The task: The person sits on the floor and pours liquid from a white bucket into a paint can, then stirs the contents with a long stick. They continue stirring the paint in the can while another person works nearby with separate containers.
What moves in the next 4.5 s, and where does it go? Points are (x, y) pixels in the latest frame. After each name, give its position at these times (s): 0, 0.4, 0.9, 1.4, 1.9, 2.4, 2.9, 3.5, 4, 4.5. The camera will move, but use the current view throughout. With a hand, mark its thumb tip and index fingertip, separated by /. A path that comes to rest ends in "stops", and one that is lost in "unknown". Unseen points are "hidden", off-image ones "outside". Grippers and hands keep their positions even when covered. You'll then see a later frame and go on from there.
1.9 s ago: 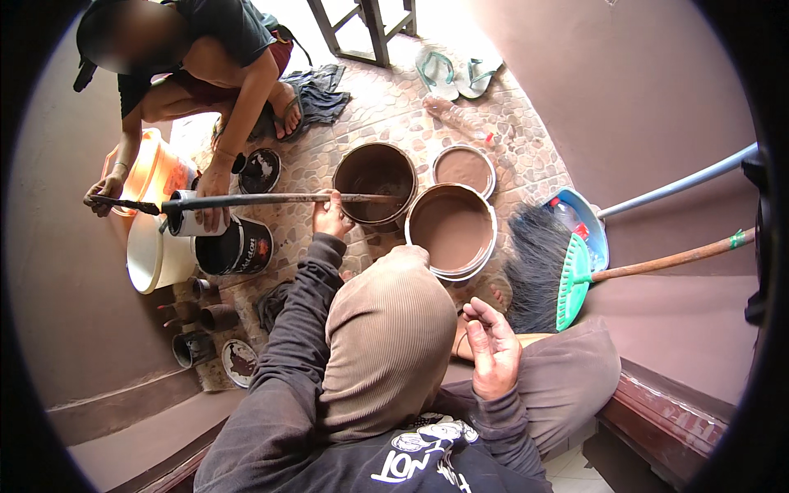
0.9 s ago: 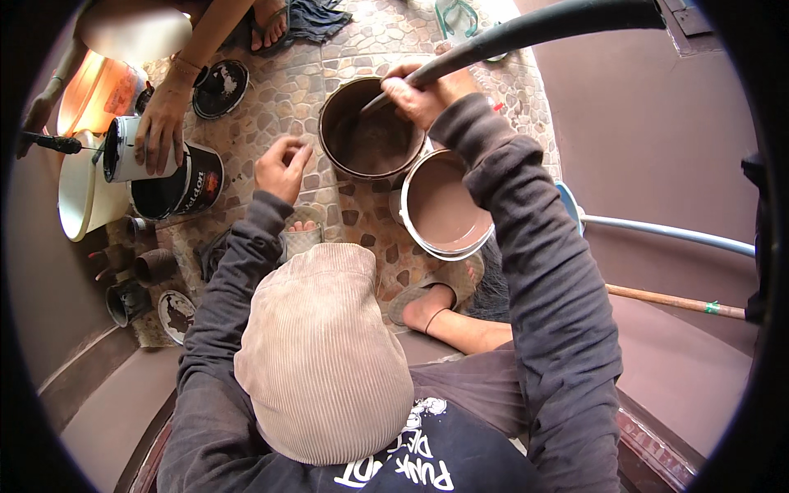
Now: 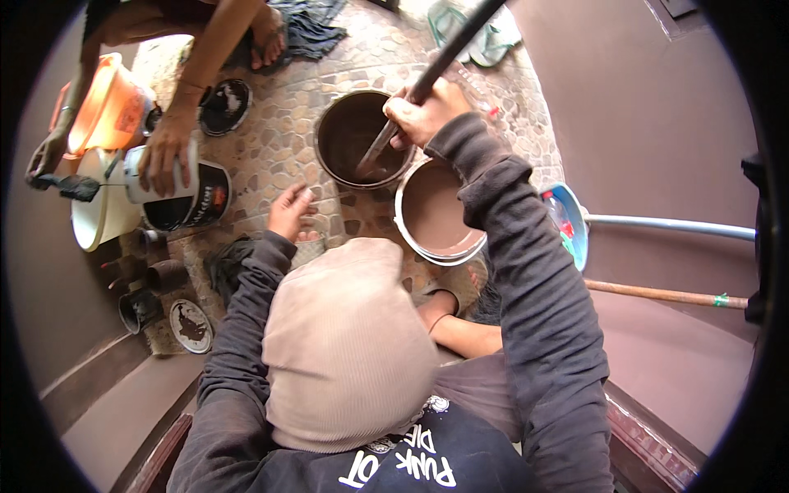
long dark stirring stick: (425, 84) (484, 129) (484, 124) (485, 156) stops
large white plastic bucket: (102, 200) (102, 200) (102, 200) (102, 200) (102, 200) (102, 200) (102, 200) (112, 203) (86, 225) (30, 257)
left hand: (309, 192)/(307, 185) (257, 271)/(264, 281) (273, 383)/(275, 377) (333, 399)/(336, 322) (372, 323)/(357, 284) (327, 350)/(333, 313) (161, 290)/(171, 291) (121, 222)/(129, 219) (96, 250)/(104, 243) (54, 310)/(54, 294)
right hand: (389, 106)/(397, 112) (450, 123)/(451, 133) (490, 108)/(480, 118) (516, 180)/(505, 180) (698, 292)/(677, 240) (713, 307)/(700, 245) (560, 345)/(558, 261) (476, 317)/(482, 295) (497, 295)/(501, 275) (460, 316)/(457, 278)

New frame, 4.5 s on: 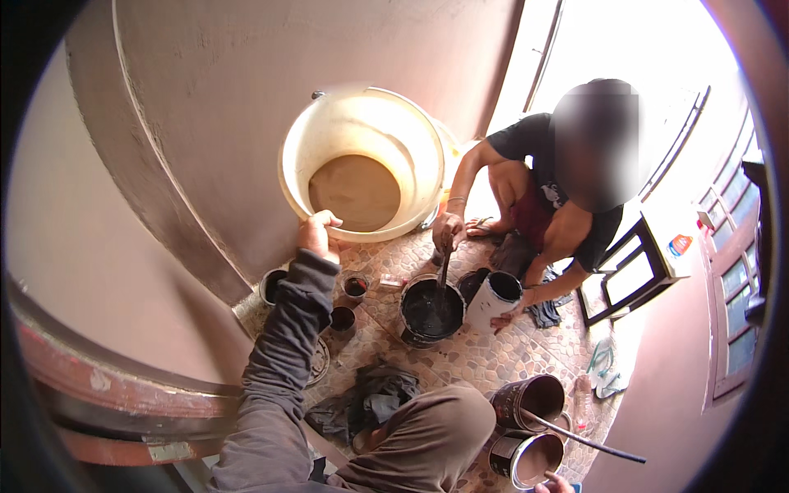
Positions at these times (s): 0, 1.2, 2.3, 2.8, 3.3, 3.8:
large white plastic bucket: (361, 164) (646, 354) (600, 360) (598, 356) (591, 353) (590, 353)
left hand: (333, 219)/(334, 207) (606, 355)/(611, 345) (583, 303)/(582, 307) (562, 304)/(566, 312) (559, 302)/(559, 307) (557, 302)/(559, 307)
right hand: (542, 487)/(549, 472) (673, 376)/(666, 381) (652, 373)/(639, 372) (644, 372)/(640, 370) (644, 364)/(637, 366) (639, 366)/(635, 366)

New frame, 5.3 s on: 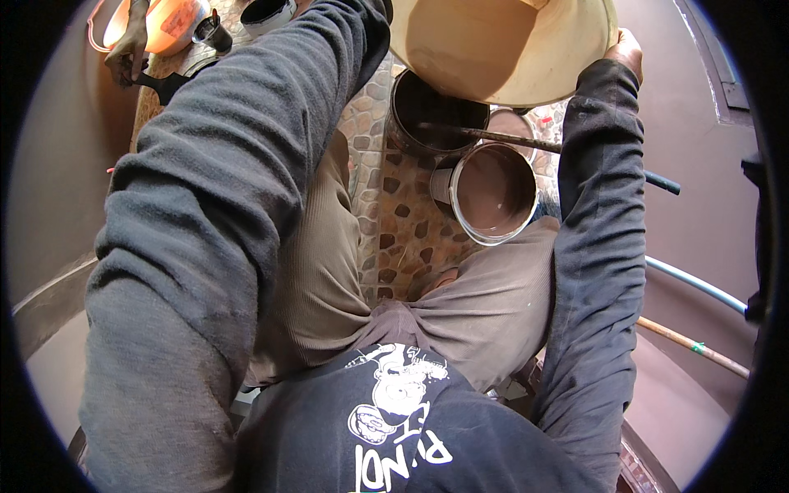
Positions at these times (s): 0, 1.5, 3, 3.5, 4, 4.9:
long dark stirring stick: (542, 145) (542, 145) (542, 145) (554, 93) (572, 91) (565, 79)
large white plastic bucket: (496, 42) (511, 55) (469, 20) (462, 20) (469, 18) (454, 22)
right hand: (618, 40)/(601, 29) (641, 40)/(628, 33) (582, 167)/(578, 176) (520, 94)/(517, 86) (517, 91)/(514, 88) (508, 81)/(503, 78)

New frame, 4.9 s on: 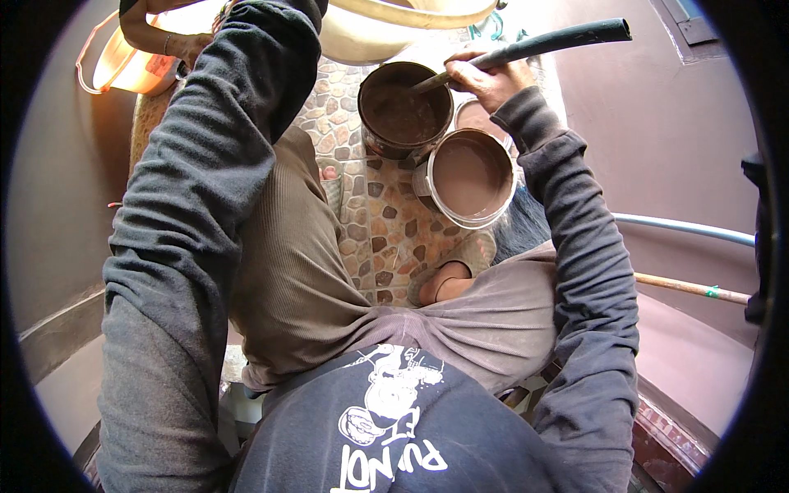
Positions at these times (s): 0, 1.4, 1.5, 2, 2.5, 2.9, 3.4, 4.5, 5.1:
long dark stirring stick: (508, 53) (518, 60) (507, 61) (510, 57) (527, 56) (525, 65) (522, 67) (560, 81) (561, 76)
large white plastic bucket: (401, 26) (393, 25) (395, 27) (397, 31) (400, 36) (401, 38) (404, 34) (391, 45) (385, 51)
right hand: (454, 67)/(452, 66) (472, 63)/(472, 69) (468, 66)/(464, 71) (470, 65)/(469, 62) (477, 65)/(475, 65) (481, 68)/(481, 68) (473, 80)/(467, 76) (531, 79)/(526, 76) (536, 76)/(527, 72)

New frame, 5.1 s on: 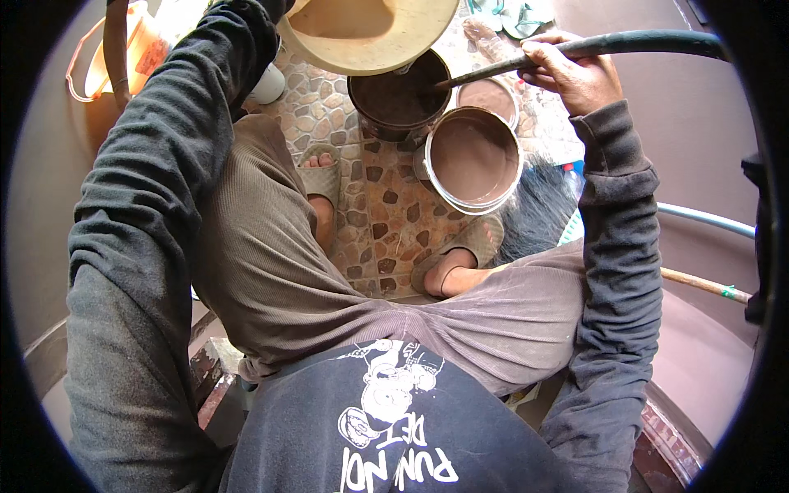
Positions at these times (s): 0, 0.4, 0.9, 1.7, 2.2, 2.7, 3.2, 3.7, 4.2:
large white plastic bucket: (370, 30) (374, 30) (383, 33) (380, 34) (379, 33) (377, 37) (378, 42) (381, 48) (385, 43)

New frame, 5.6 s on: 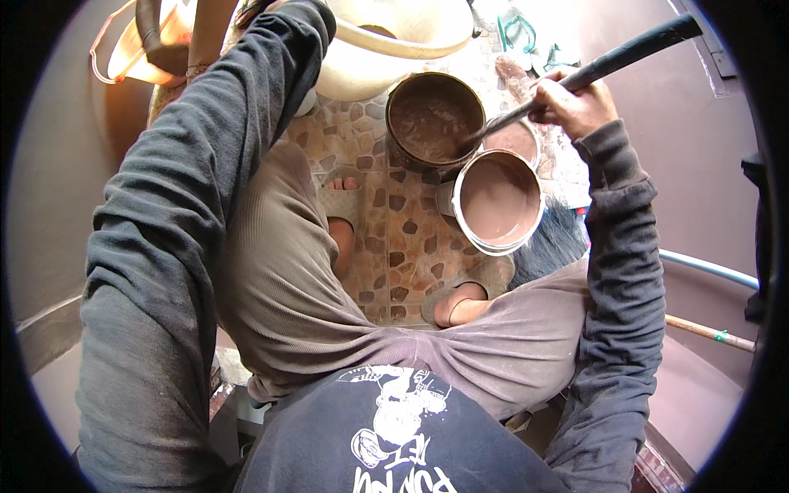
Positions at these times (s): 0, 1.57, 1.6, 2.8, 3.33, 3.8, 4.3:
long dark stirring stick: (573, 81) (566, 65) (559, 68) (530, 76) (515, 82) (527, 67) (509, 70)
large white plastic bucket: (388, 43) (398, 39) (399, 39) (454, 59) (475, 72) stops
left hand: (331, 13)/(327, 7) (368, 64)/(363, 40) (369, 63)/(363, 39) outside outside outside outside
right hand: (535, 83)/(532, 86) (521, 66)/(522, 72) (516, 66)/(516, 72) (521, 52)/(516, 54) (518, 62)/(513, 64) (522, 60)/(517, 61) (504, 54)/(504, 60)

